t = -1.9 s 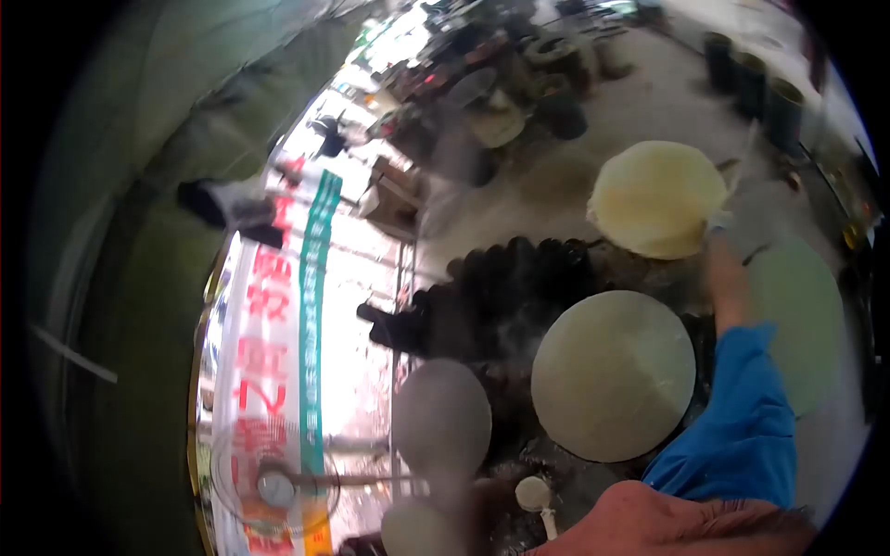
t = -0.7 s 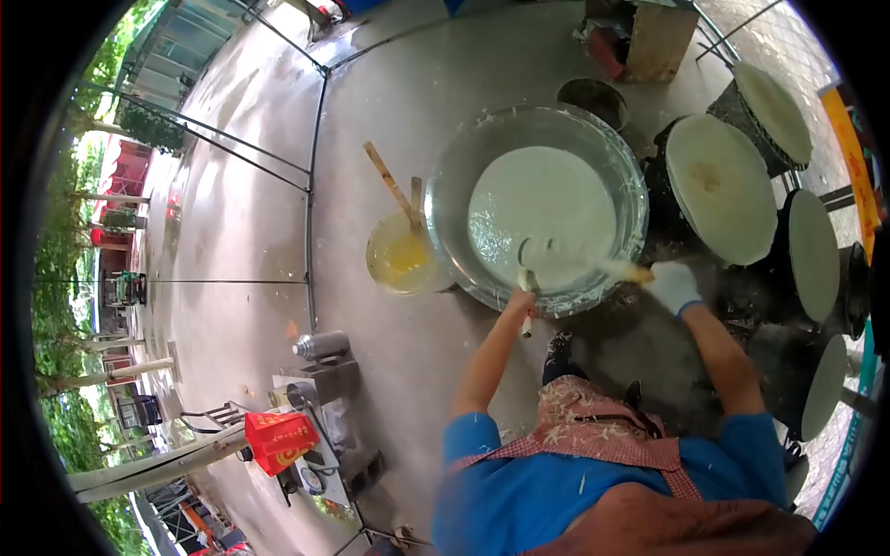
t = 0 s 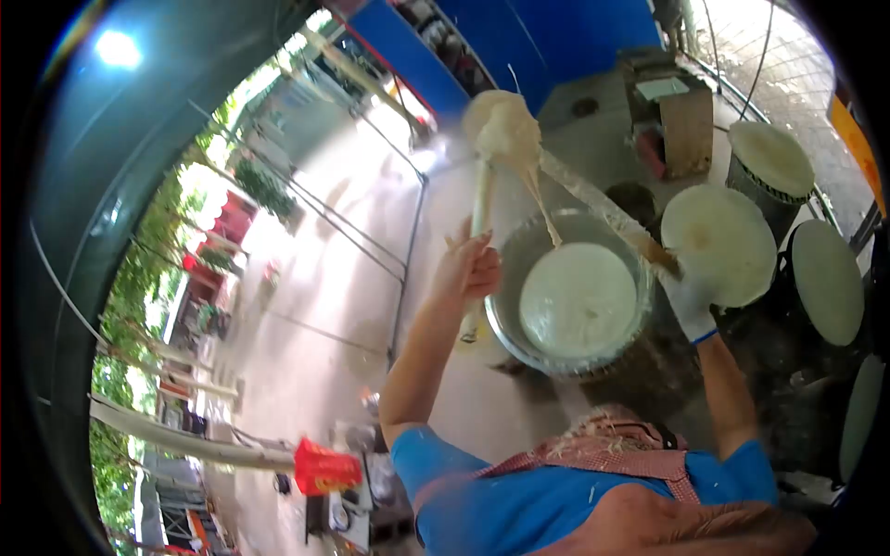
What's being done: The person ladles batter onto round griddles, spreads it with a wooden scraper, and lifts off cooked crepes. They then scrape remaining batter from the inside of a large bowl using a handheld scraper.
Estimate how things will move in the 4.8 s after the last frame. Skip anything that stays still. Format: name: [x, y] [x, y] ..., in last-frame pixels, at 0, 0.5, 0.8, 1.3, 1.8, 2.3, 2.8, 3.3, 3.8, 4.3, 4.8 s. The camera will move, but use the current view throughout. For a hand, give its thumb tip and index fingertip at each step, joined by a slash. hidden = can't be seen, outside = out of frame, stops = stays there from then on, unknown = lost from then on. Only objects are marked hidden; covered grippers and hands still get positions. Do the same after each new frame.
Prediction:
metal ladle with pale handle: [483, 202] [595, 254] [762, 377] hidden hidden hidden hidden hidden hidden hidden hidden
long wooden scraper: [605, 211] [687, 312] [759, 431] hidden hidden hidden hidden hidden hidden hidden hidden
left hand: [485, 225]/[486, 224] [572, 290]/[564, 299] [746, 379]/[741, 383] unknown
right hand: [657, 270]/[666, 255] [710, 377]/[717, 378] [744, 488]/[743, 489] unknown

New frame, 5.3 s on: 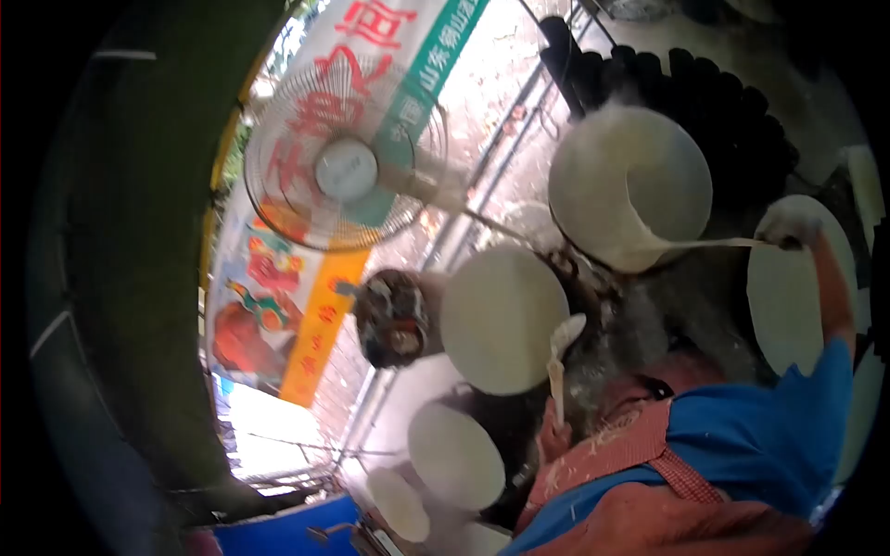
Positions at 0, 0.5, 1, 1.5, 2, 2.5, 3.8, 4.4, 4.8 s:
metal ladle with pale handle: [556, 368] [528, 400] [522, 411] [553, 381] [562, 359] [553, 363] [614, 245] [582, 345] [590, 528]
long wooden scraper: [702, 245] [641, 287] [688, 259] [657, 245] [694, 230] [645, 198] [670, 245] [663, 288] [517, 450]
left hand: [565, 425]/[550, 403] [538, 449]/[527, 424] [537, 462]/[534, 441] [551, 442]/[552, 426] [558, 416]/[559, 404] [553, 417]/[553, 410] [626, 262]/[622, 266] [582, 367]/[596, 373] [604, 533]/[611, 531]
right hand: [770, 241]/[769, 241] [667, 331]/[671, 322] [696, 297]/[700, 292] [668, 288]/[674, 286] [708, 296]/[709, 287] [679, 239]/[684, 230] [700, 297]/[705, 299] [685, 315]/[690, 298] [575, 437]/[569, 421]

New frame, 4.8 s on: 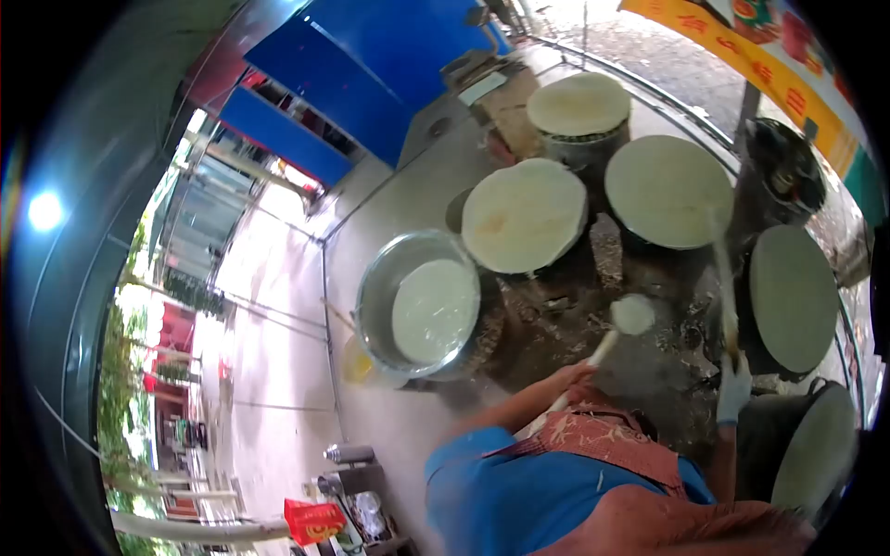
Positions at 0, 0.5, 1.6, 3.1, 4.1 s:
metal ladle with pale handle: [606, 346] [447, 382] [462, 314] [423, 348] [335, 339]
long wooden scraper: [725, 285] [437, 261] [618, 58] [428, 314] [403, 319]
large round crepe: [524, 215] [524, 215] [554, 91] [578, 106] [578, 106]
left hand: [594, 361]/[594, 370] [439, 412]/[436, 424] [481, 323]/[485, 325] [431, 348]/[426, 353] [333, 349]/[325, 359]
right hand: [728, 356]/[737, 351] [484, 273]/[492, 259] [601, 86]/[601, 90] [449, 309]/[462, 302] [444, 327]/[459, 321]

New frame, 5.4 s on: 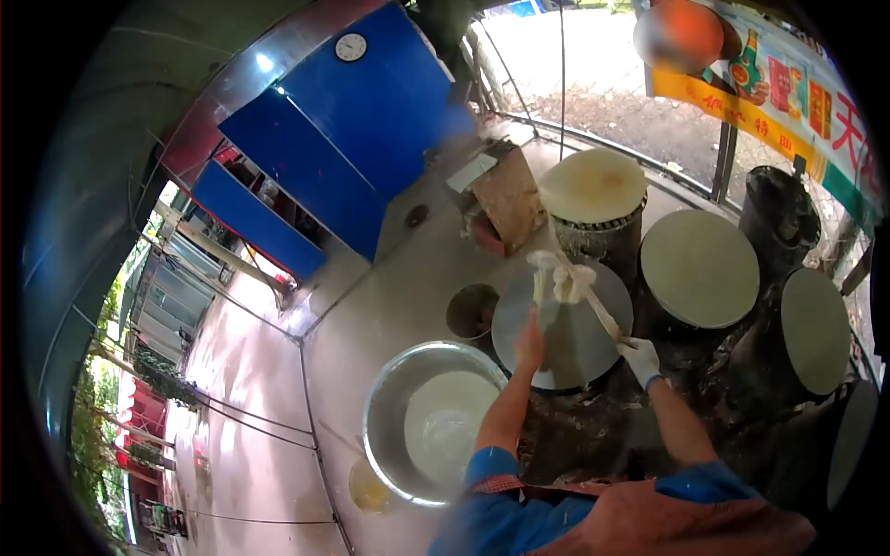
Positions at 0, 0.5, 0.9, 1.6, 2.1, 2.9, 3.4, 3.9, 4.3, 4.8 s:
metal ladle with pale handle: [538, 292] [503, 382] [498, 398] [504, 400] [493, 448] [500, 466] [499, 485] [486, 497] [456, 511] [456, 523]
long wooden scraper: [592, 299] [616, 288] [583, 308] [564, 303] [561, 330] [573, 343] [587, 331] [643, 354] [563, 397] [613, 358]
left hand: [536, 334]/[532, 308] [500, 428]/[493, 403] [496, 445]/[489, 419] [512, 447]/[499, 424] [514, 483]/[496, 471] [529, 498]/[509, 487] [531, 513]/[510, 505] [503, 533]/[487, 520] [467, 551]/[466, 538] outside
right hand: [628, 345]/[628, 341] [629, 324]/[627, 324] [602, 353]/[607, 353] [606, 324]/[606, 327] [613, 333]/[613, 332] [628, 323]/[625, 322] [633, 302]/[628, 303] [674, 364]/[675, 364] [597, 437]/[605, 426] [633, 397]/[635, 396]

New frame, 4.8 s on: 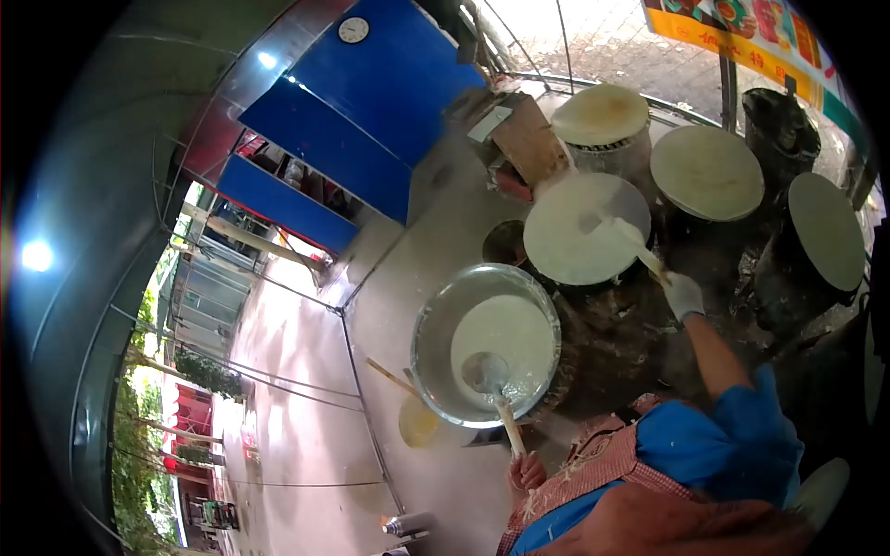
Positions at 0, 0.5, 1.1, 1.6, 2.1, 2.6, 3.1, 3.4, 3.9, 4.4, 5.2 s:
metal ladle with pale handle: [505, 413] [539, 377] [564, 358] [537, 367] [530, 354] [543, 272] [551, 310] [571, 302] [629, 313] [626, 297] [596, 294]
long wooden scraper: [634, 243] [619, 237] [628, 180] [641, 193] [624, 202] [646, 214] [607, 280] [625, 289] [657, 189] [671, 32] outside
large round crepe: [706, 172] [706, 172] [706, 172] [706, 172] [706, 172] [706, 172] [706, 172] [706, 172] [706, 172] [717, 109] [610, 60]
left hand: [515, 455]/[520, 470] [539, 417]/[541, 428] [565, 397]/[568, 408] [543, 400]/[541, 413] [528, 380]/[538, 364] [549, 289]/[549, 295] [552, 334]/[555, 353] [567, 321]/[566, 334] [625, 335]/[637, 325] [625, 319]/[637, 305] [611, 303]/[619, 287]
right hand: [659, 279]/[661, 281] [640, 266]/[643, 267] [652, 206]/[655, 207] [663, 228]/[660, 235] [650, 226]/[654, 225] [678, 244]/[681, 244] [654, 315]/[660, 308] [664, 327]/[672, 306] [701, 209]/[705, 203] [727, 69]/[729, 69] [596, 2]/[601, 6]

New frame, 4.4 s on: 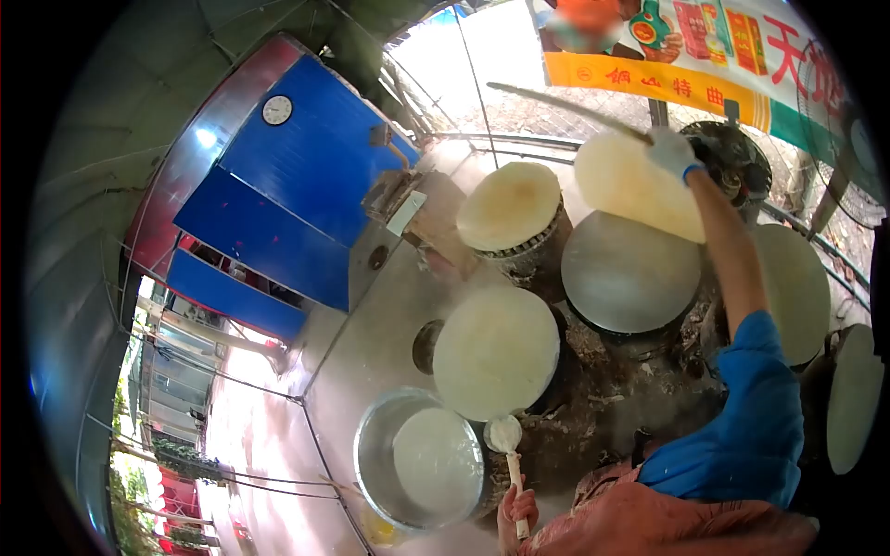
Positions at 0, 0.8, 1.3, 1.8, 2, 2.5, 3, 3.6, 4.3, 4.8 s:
metal ladle with pale handle: [513, 467] [485, 462] [487, 460] [472, 480] [432, 503] [440, 504] [373, 509] [337, 533] [576, 415] [622, 253]
long wooden scraper: [573, 108] [444, 72] [546, 146] [493, 200] [422, 347] [433, 477] [423, 477] [383, 488] [663, 412] [684, 269]
large round crepe: [640, 185] [506, 151] [507, 206] stops
left hand: [512, 487]/[523, 475] [501, 468]/[508, 454] [497, 468]/[502, 452] [484, 497]/[482, 481] [454, 518]/[451, 509] [449, 505]/[450, 507] [374, 512]/[380, 519] [348, 546]/[348, 554] [562, 434]/[570, 433] [627, 274]/[617, 251]
right hand: [649, 144]/[652, 141] [477, 86]/[485, 89] [550, 186]/[553, 191] [526, 218]/[532, 212] [461, 322]/[463, 315] [447, 462]/[452, 453] [453, 480]/[457, 468] [443, 488]/[446, 479] [719, 442]/[728, 437] [711, 322]/[714, 320]

